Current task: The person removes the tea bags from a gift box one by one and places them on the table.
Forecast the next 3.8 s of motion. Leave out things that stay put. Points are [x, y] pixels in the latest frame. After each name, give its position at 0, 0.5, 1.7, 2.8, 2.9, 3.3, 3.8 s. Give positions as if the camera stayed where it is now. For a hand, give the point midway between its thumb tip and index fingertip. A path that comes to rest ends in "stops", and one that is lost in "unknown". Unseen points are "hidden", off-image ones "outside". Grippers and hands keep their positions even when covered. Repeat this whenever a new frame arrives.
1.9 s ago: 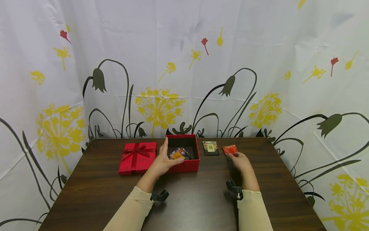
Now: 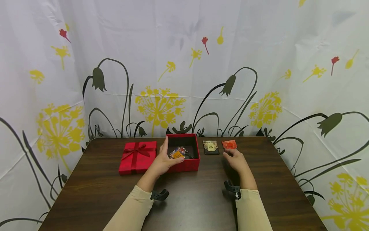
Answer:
right hand: [217, 151] [218, 151] [212, 137] [180, 137] [178, 137] [175, 138] [175, 140]

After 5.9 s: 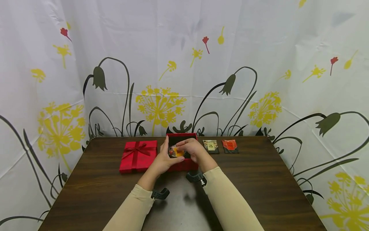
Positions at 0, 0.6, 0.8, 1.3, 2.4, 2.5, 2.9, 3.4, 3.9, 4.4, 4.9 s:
tea bag with yellow-orange label: [177, 151] [178, 149] [178, 148] [179, 146] [242, 129] [252, 129] [259, 130] [262, 132] [254, 143] [248, 152] [247, 151]
right hand: [170, 146] [170, 145] [171, 143] [172, 142] [234, 131] [242, 131] [251, 133] [258, 134] [248, 144] [243, 151] [241, 152]

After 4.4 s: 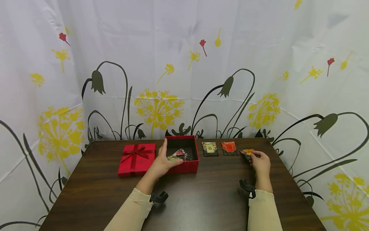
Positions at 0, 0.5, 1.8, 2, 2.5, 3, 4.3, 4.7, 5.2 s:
right hand: [243, 152] [240, 154] [236, 153] [235, 153] [235, 152] [237, 150] [213, 138] [192, 141] [176, 145]

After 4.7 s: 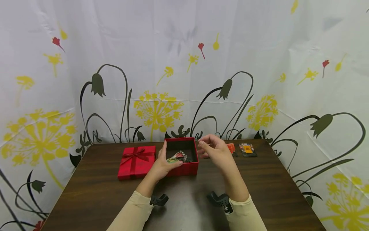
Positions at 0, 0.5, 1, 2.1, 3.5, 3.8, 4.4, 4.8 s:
tea bag with pink-red label: [180, 155] [180, 155] [180, 155] [179, 156] [179, 154] [179, 153] [178, 150] [178, 147]
right hand: [191, 142] [175, 146] [172, 144] [172, 145] [168, 149] [169, 148] [171, 143] [170, 142]

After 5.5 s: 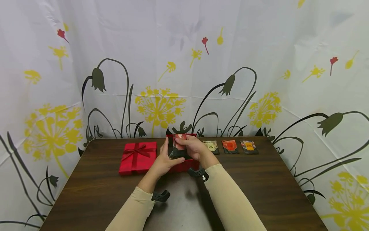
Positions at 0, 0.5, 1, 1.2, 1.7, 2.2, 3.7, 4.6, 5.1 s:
tea bag with pink-red label: [180, 142] [182, 137] [185, 135] [187, 136] [193, 141] [200, 147] [216, 169] stops
right hand: [168, 139] [176, 132] [181, 130] [182, 133] [188, 138] [193, 145] [210, 165] [207, 168] [207, 167]

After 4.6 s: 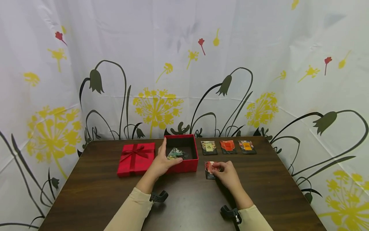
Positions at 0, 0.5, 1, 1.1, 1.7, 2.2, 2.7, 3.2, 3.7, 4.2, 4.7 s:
right hand: [205, 168] [205, 167] [205, 166] [204, 167] [205, 167] [207, 165] [210, 164] [213, 156] [202, 151] [188, 143] [176, 136]

